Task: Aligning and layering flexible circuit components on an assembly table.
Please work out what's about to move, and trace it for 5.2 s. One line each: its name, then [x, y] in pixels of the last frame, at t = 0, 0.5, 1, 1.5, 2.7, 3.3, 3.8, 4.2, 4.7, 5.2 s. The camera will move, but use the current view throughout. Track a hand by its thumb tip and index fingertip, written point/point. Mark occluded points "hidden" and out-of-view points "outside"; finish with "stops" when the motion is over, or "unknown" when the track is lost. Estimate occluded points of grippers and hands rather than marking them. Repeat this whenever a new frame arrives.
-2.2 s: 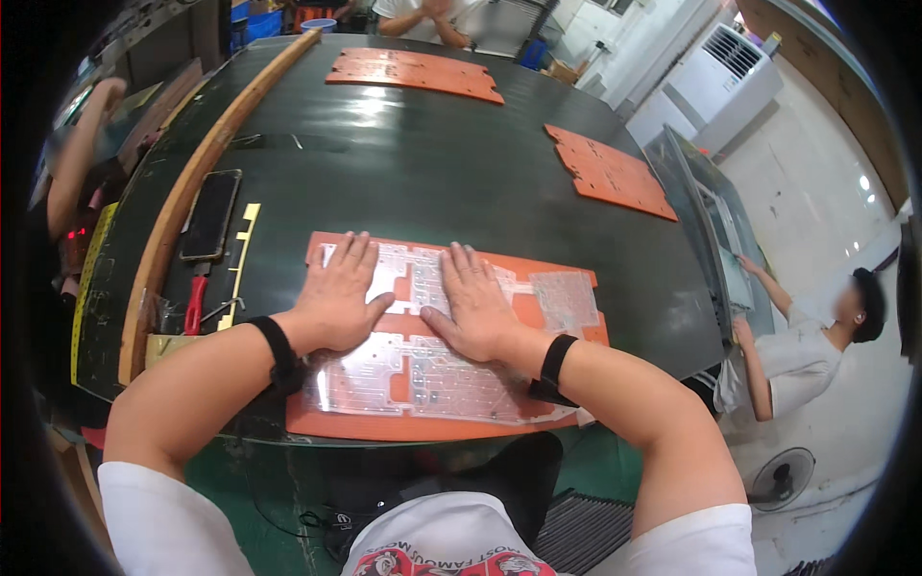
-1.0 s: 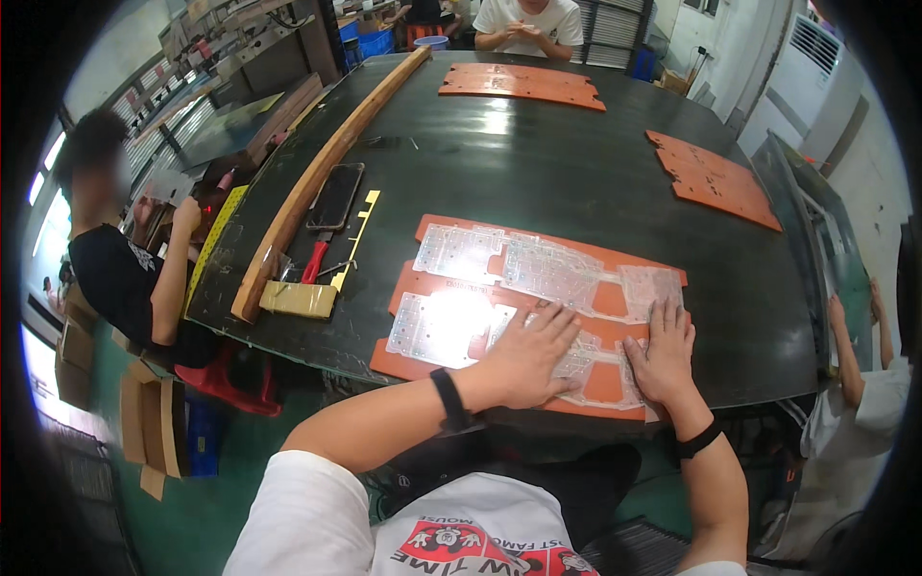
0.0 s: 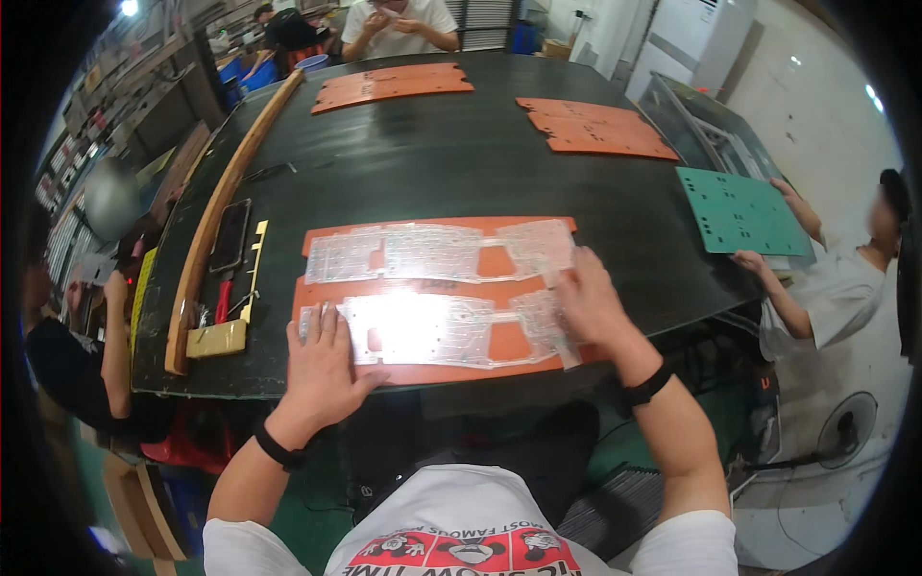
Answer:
translucent flexible circuit sheet: [436, 253] [436, 253] [436, 253] [433, 239] [746, 178] [683, 500] [643, 555] [642, 558] [653, 544] [653, 544]
left hand: [386, 378]/[353, 316] [455, 363]/[430, 302] [605, 483]/[626, 447] [583, 535]/[601, 523] [645, 474]/[636, 503] [646, 483]/[668, 446] [639, 503]/[669, 488] unknown
right hand: [551, 282]/[566, 250] [548, 325]/[579, 277] [454, 183]/[422, 174] [309, 269]/[338, 253] [825, 97]/[830, 108] [737, 575]/outside outside outside outside [662, 413]/[643, 418]

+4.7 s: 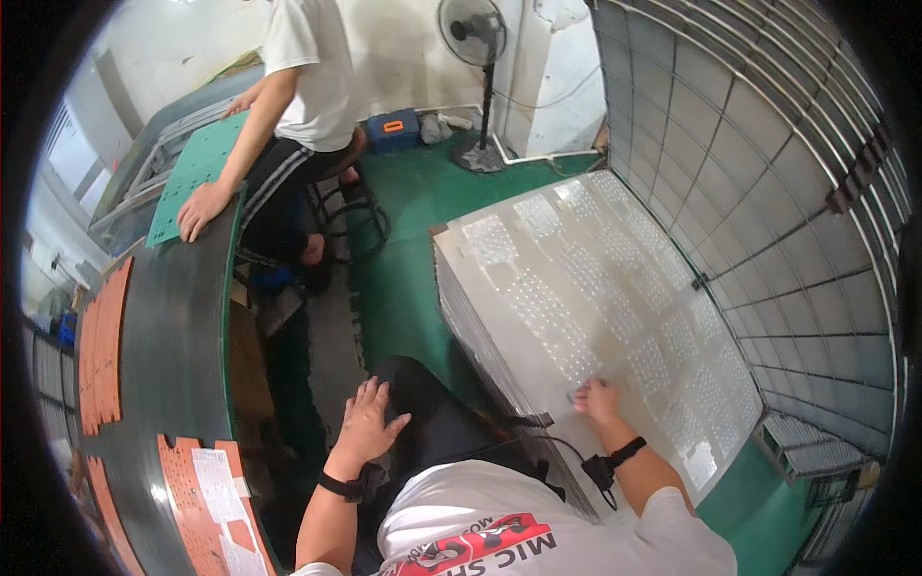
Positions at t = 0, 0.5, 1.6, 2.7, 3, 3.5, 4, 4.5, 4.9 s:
translucent flexible circuit sheet: [233, 526] [233, 526] [220, 540] [459, 226] [621, 403] [614, 457] [626, 440] stops
wire rack shelf with gray liner: [756, 238] [756, 238] [756, 238] [756, 238] [756, 238] [756, 238] [756, 238] [759, 221] [637, 272]
left hand: [403, 419]/[380, 385] [378, 420]/[374, 399] [356, 444]/[357, 418] [411, 318]/[358, 277] [558, 416]/[575, 378] [549, 449]/[561, 422] [553, 453]/[547, 439] [541, 484]/[540, 476] [525, 487]/[516, 473]
right hand: [588, 375]/[581, 380] [237, 474]/[252, 485] [158, 548]/[159, 534] [674, 124]/[668, 135] [718, 441]/[712, 442] [666, 518]/[662, 519] [752, 425]/[745, 434] [841, 266]/[857, 257] [691, 421]/[688, 373]

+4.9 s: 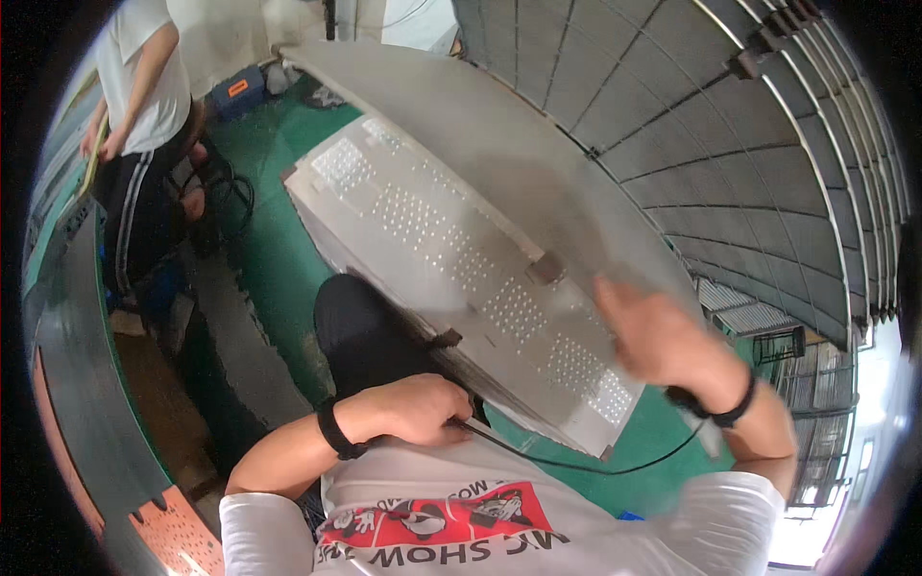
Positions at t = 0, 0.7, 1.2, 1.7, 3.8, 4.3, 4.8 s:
wire rack shelf with gray liner: [526, 180] [469, 226] [241, 293] hidden hidden hidden hidden
orange perforated jig board: [173, 540] [173, 540] [173, 540] outside hidden hidden hidden
left hand: [465, 438]/[451, 425] [444, 414]/[431, 405] [285, 504]/[255, 499] outside outside outside outside
right hand: [623, 332]/[607, 282] [469, 366]/[471, 328] [203, 490]/[157, 474] [264, 568]/[216, 562] [130, 458]/[125, 447] [112, 428]/[120, 428] [128, 435]/[130, 429]

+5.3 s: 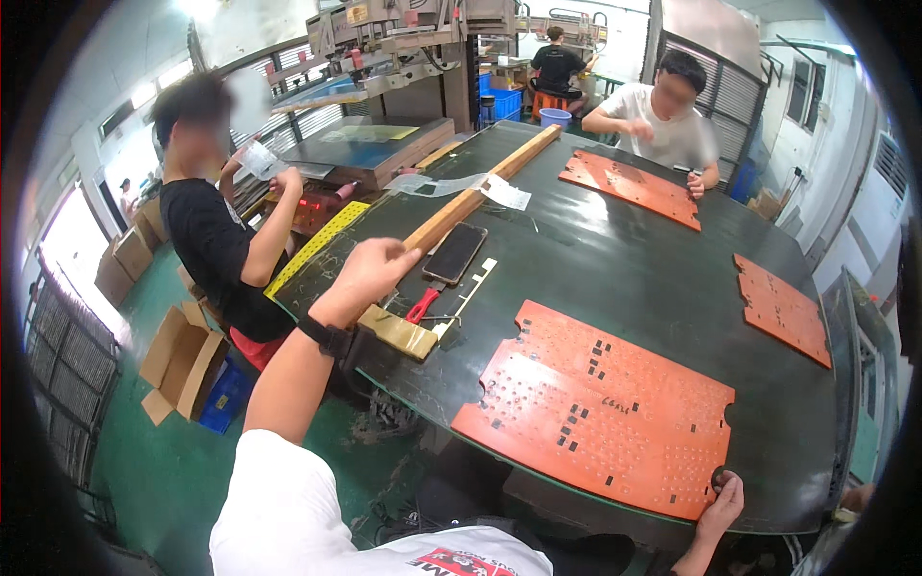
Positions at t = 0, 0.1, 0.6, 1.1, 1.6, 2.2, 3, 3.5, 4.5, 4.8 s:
translucent flexible circuit sheet: [461, 184] [461, 184] [461, 184] [461, 184] [462, 184] [470, 184] [451, 340] [458, 339] [620, 218] [791, 356]
left hand: [415, 255]/[403, 259] [404, 275]/[394, 276] [423, 325]/[411, 312] [476, 141]/[480, 160] [496, 196]/[500, 199] [495, 190]/[501, 194] [363, 363]/[379, 371] [372, 415]/[376, 407] [313, 36]/[317, 28] [416, 57]/[417, 43]
right hand: [734, 476]/[721, 474] [732, 476]/[719, 477] [731, 478]/[718, 480] [729, 482]/[716, 488] [731, 505]/[715, 513] [727, 503]/[713, 511] [729, 472]/[719, 477] [736, 471]/[723, 478] [621, 477]/[603, 452] [688, 481]/[674, 459]

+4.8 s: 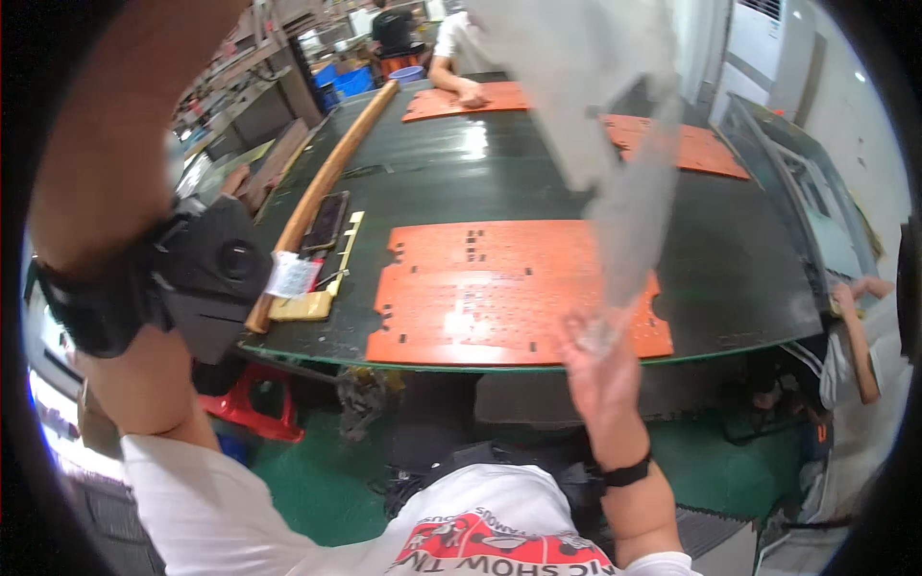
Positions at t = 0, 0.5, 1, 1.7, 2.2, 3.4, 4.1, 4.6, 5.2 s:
translucent flexible circuit sheet: [612, 130] [489, 298] [516, 320] [516, 320] [516, 322] [524, 321] [506, 320] stops
left hand: [185, 91]/[183, 82] [311, 310]/[314, 313] [385, 329]/[382, 332] [392, 331]/[382, 316] [417, 351]/[402, 322] [544, 382]/[515, 316] [526, 354]/[495, 296] [328, 350]/[316, 345] [333, 262]/[333, 259]
right hand: [622, 322]/[599, 307] [723, 291]/[710, 288] [681, 299]/[676, 294] [678, 305]/[673, 304] [661, 307]/[661, 308] [590, 340]/[617, 290] [610, 331]/[638, 286] [685, 292]/[675, 277] [684, 295]/[673, 282]

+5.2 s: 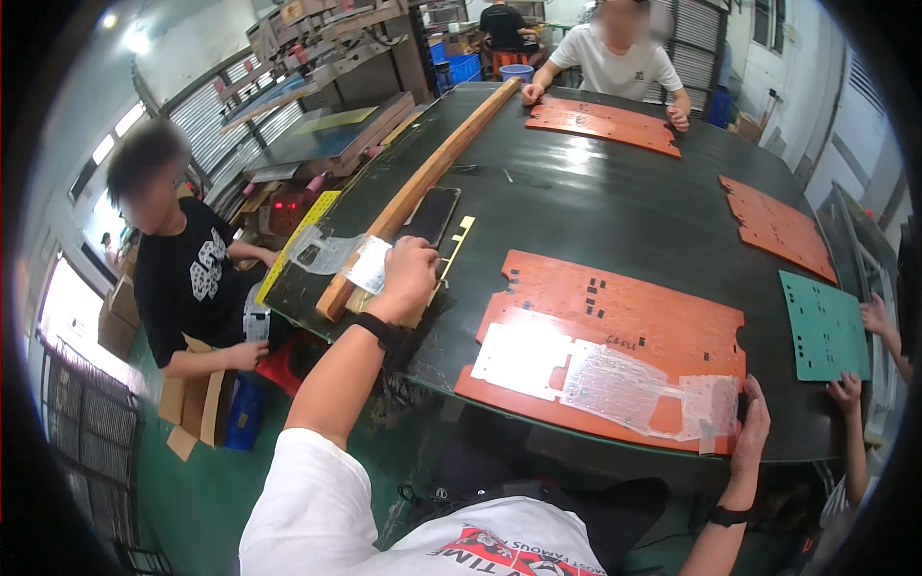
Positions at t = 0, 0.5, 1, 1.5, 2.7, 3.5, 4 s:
translucent flexible circuit sheet: [346, 258] [353, 254] [350, 252] [344, 256] [439, 91] [648, 306] [630, 312]
left hand: [436, 263]/[437, 259] [386, 288]/[374, 275] [406, 284]/[393, 270] [406, 272]/[396, 260] [114, 128]/[120, 113] [506, 267]/[506, 270] [512, 278]/[507, 282]
right hand: [758, 400]/[751, 381] [776, 405]/[761, 383] [774, 403]/[759, 383] [770, 401]/[755, 386] [628, 350]/[603, 338] [775, 334]/[767, 341] [750, 328]/[743, 330]

